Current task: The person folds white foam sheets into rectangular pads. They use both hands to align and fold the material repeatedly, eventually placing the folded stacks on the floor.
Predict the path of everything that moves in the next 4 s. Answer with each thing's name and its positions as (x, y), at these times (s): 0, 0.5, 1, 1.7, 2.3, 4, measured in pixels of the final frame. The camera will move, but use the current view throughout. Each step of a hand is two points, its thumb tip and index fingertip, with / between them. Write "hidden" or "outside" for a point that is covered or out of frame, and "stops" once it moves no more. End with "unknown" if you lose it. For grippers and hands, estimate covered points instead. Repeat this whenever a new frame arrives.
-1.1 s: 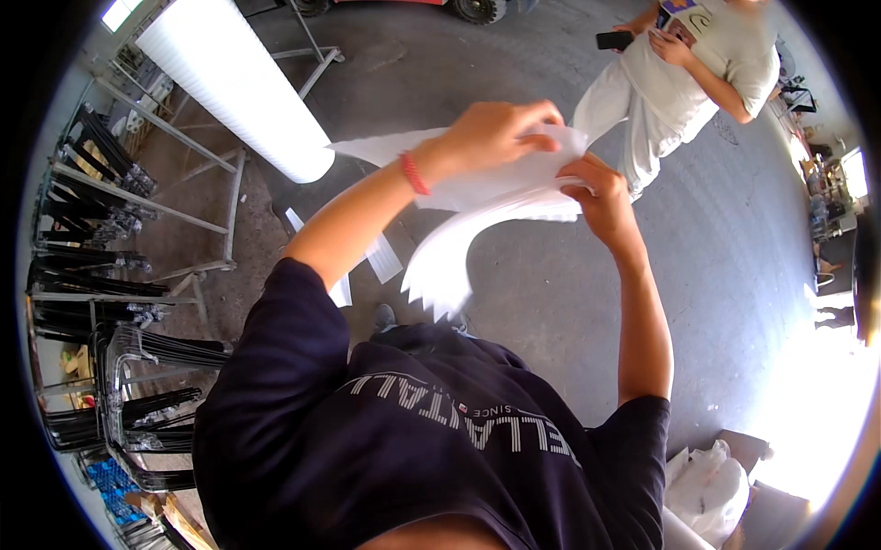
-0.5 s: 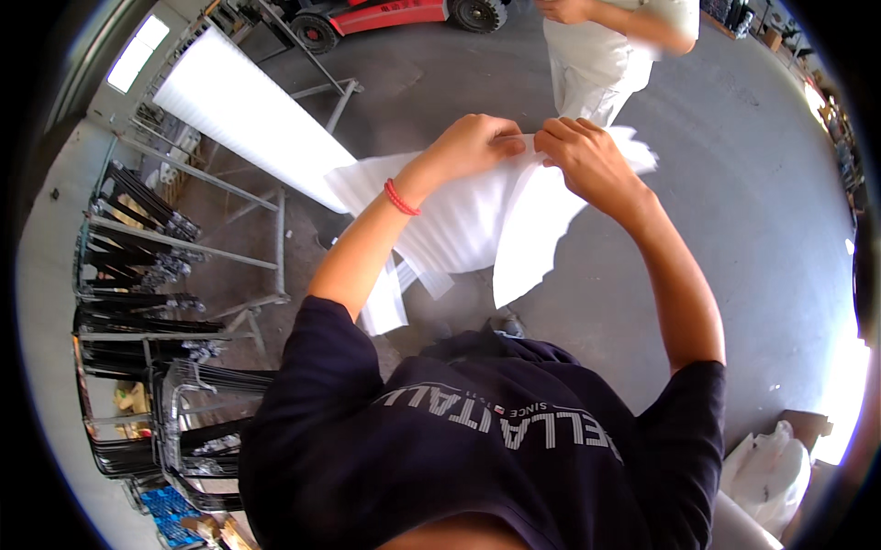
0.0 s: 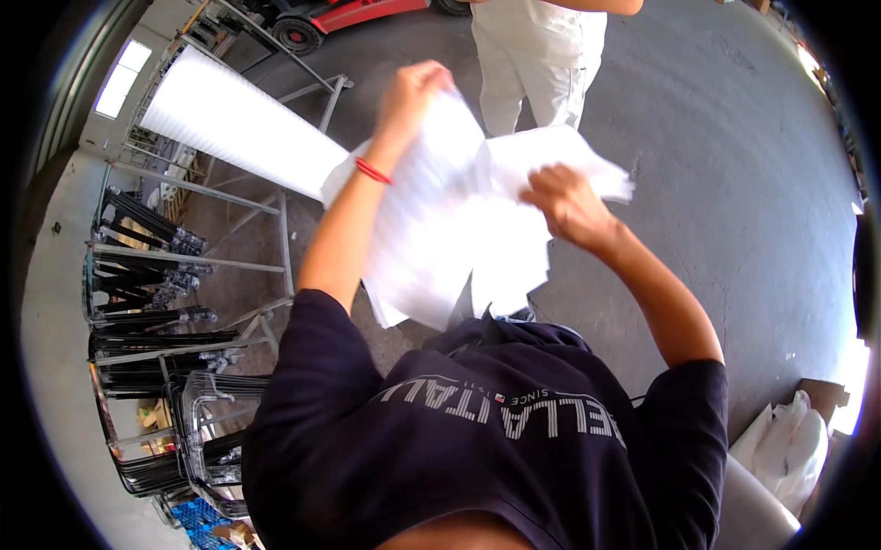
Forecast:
white foam sheet: (420, 220) (413, 182) (437, 143) (313, 250) (293, 292) hidden
stack of white foam strips: (526, 206) (625, 256) (485, 208) (360, 236) (529, 235) (382, 283)
left hand: (445, 75)/(443, 87) (421, 83)/(424, 82) (429, 116)/(419, 109) (320, 151)/(327, 153) (227, 287)/(228, 291) (369, 298)/(375, 305)
right hand: (551, 200)/(538, 200) (610, 224)/(606, 218) (530, 133)/(522, 120) (339, 137)/(333, 138) (554, 238)/(554, 230) (375, 281)/(385, 273)

